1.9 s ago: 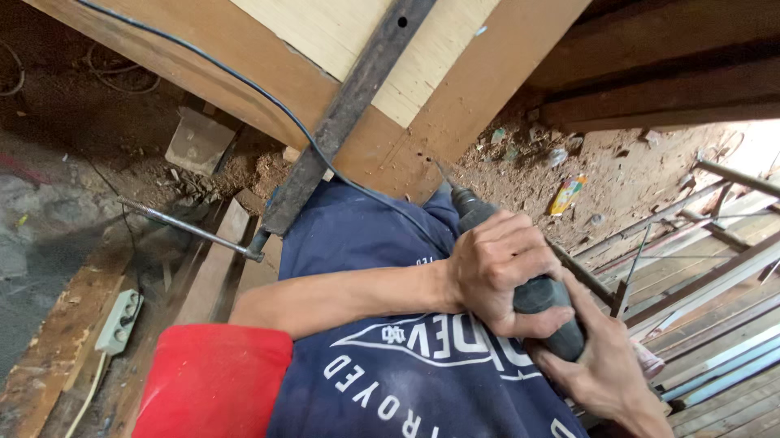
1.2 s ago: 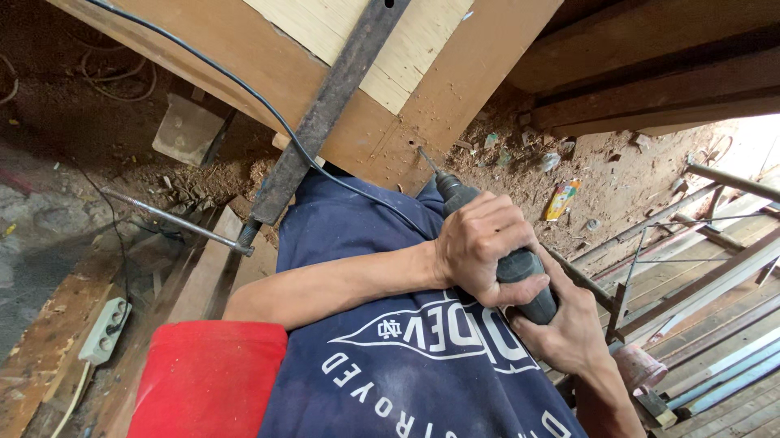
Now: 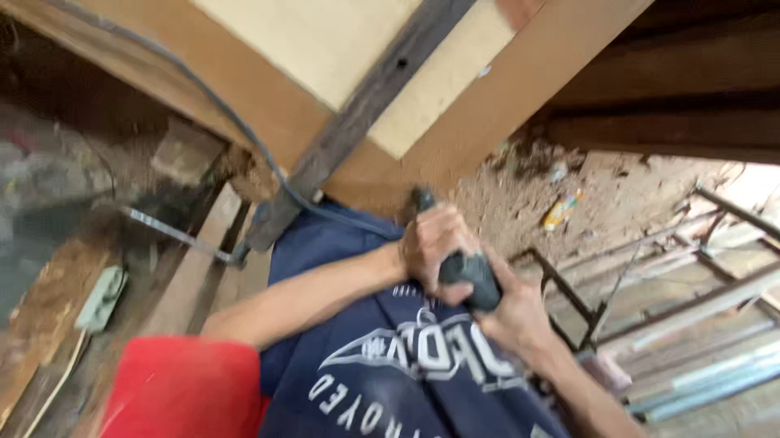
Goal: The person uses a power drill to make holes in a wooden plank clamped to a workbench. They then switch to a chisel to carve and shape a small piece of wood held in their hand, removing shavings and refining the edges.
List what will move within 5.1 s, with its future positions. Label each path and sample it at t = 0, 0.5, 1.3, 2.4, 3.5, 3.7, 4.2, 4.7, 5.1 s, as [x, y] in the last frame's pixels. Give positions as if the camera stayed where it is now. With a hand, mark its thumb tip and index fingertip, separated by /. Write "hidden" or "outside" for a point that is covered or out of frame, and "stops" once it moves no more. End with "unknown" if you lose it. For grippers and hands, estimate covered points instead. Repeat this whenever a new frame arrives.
dark grey corded power drill: [456, 255] [475, 305] [455, 347] [474, 321] [444, 298] [452, 304] outside [748, 389] outside
left hand: [472, 285]/[465, 250] [501, 347]/[482, 314] [477, 405]/[466, 361] [504, 373]/[491, 324] [455, 324]/[452, 292] [459, 322]/[453, 288] outside/[549, 434] [386, 306]/[359, 278] [560, 297]/[505, 291]
right hand: [476, 304]/[483, 237] [490, 365]/[510, 290] [468, 397]/[495, 336] [483, 376]/[508, 307] [456, 337]/[468, 275] [463, 343]/[471, 275] outside/[546, 389] [699, 417]/[698, 400] outside

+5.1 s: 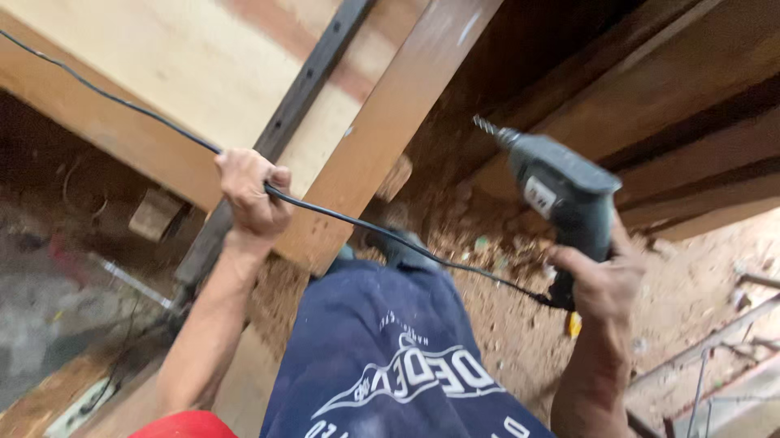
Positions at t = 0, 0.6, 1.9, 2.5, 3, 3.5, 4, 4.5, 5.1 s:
dark grey corded power drill: [564, 195] [611, 66] outside outside outside outside outside outside outside
left hand: [281, 163]/[267, 183] [383, 121]/[368, 132] outside outside outside outside outside outside outside
right hand: [557, 248]/[583, 201] [601, 113]/[613, 90] outside outside outside outside outside outside outside

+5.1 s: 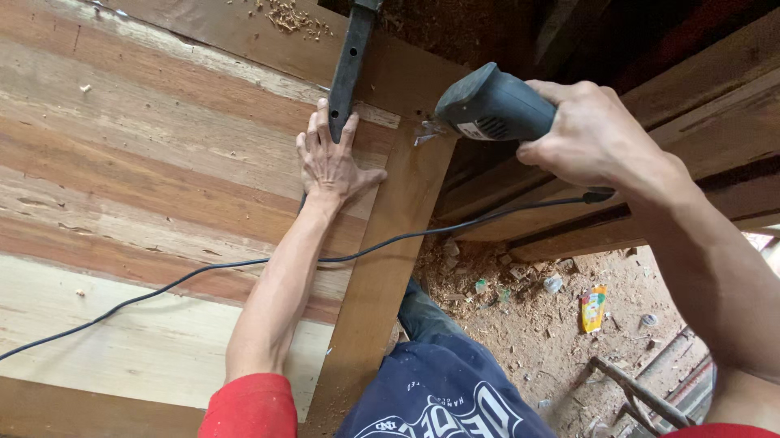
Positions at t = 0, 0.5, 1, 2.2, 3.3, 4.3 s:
dark grey corded power drill: [502, 109] [505, 103] [478, 107] [532, 88] [523, 86] [517, 77]
left hand: [383, 177]/[352, 111] [518, 48]/[496, 66] [473, 74]/[464, 86] [360, 166]/[331, 113] [430, 95]/[403, 43] [516, 51]/[514, 49]
right hand: [529, 156]/[513, 90] [530, 137]/[512, 100] [504, 134]/[486, 100] [554, 145]/[548, 71] [555, 136]/[550, 99] [538, 121]/[532, 93]

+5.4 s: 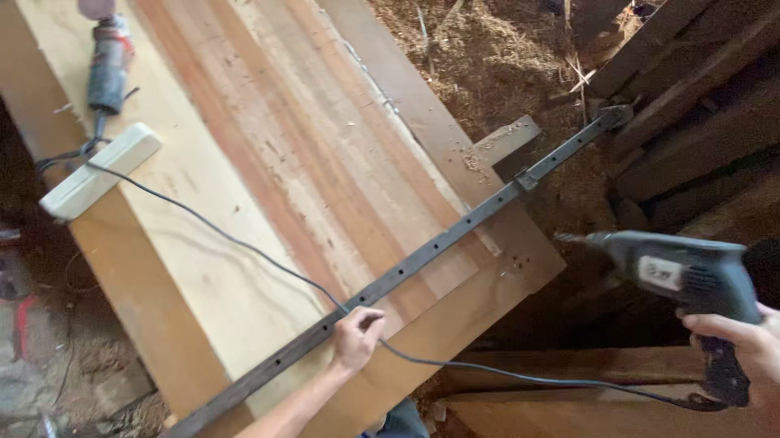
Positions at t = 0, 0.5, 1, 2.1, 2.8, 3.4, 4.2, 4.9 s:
dark grey corded power drill: [682, 274] [467, 435] outside [84, 358] [102, 234] [12, 182] hidden hidden
left hand: [381, 319]/[381, 316] [338, 419]/[340, 412] outside outside outside outside outside outside/[23, 13]
right hand: [677, 320]/[689, 317] outside/[472, 430] outside [158, 385]/[127, 350] [126, 273]/[155, 227] outside outside outside

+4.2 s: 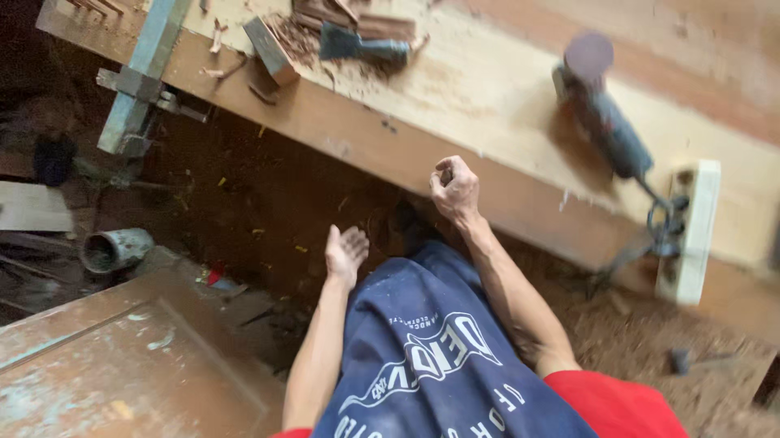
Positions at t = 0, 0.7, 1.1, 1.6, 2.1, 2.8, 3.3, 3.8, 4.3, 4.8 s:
wide-blade chisel: [363, 47] [363, 47] [363, 48] [415, 87] [492, 114] [392, 103] [422, 102] [481, 103] [443, 72] [436, 50]
dark rectangular block: [271, 51] [271, 51] [271, 51] [325, 82] [395, 97] [452, 123] [400, 85] stops
small reddish wooden stick: hidden hidden [316, 2] [316, 2] [322, 4] [338, 62] [326, 56] [375, 48] [384, 51] [381, 44]
left hand: [331, 226]/[357, 228] [325, 147]/[346, 138] [249, 71]/[240, 79] [304, 85]/[306, 46] [329, 21]/[337, 16] [337, 53]/[333, 31] [315, 48]/[305, 37] [371, 64]/[364, 52] [384, 78]/[380, 62] [385, 75]/[377, 61]
right hand: [435, 171]/[440, 167] [430, 133]/[434, 130] [389, 61]/[391, 25] [424, 85]/[440, 76] [480, 103]/[492, 98] [409, 101]/[403, 64] [420, 106]/[426, 71] [464, 80]/[471, 75] [449, 53]/[460, 45] [453, 26]/[462, 21]

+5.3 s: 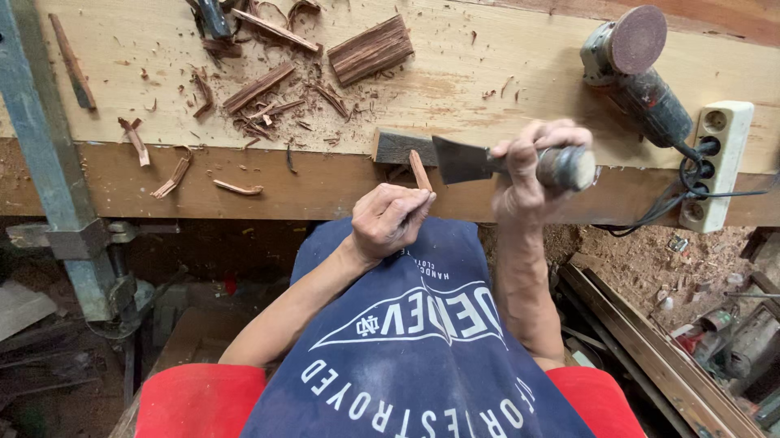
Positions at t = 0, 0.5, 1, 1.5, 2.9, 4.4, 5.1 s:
wide-blade chisel: [509, 163] [493, 181] [495, 194] [489, 186] [479, 174] [478, 200] [464, 219]
left hand: [432, 197]/[424, 194] [430, 194]/[424, 191] [430, 189]/[425, 185] [431, 196]/[426, 194] [435, 195]/[432, 192] [405, 200]/[420, 187] [412, 205]/[426, 194]
right hand: [522, 150]/[543, 139] [550, 207]/[516, 192] [565, 234]/[515, 213] [557, 193]/[516, 190] [509, 188]/[481, 183] [526, 237]/[484, 230] [498, 272]/[466, 256]

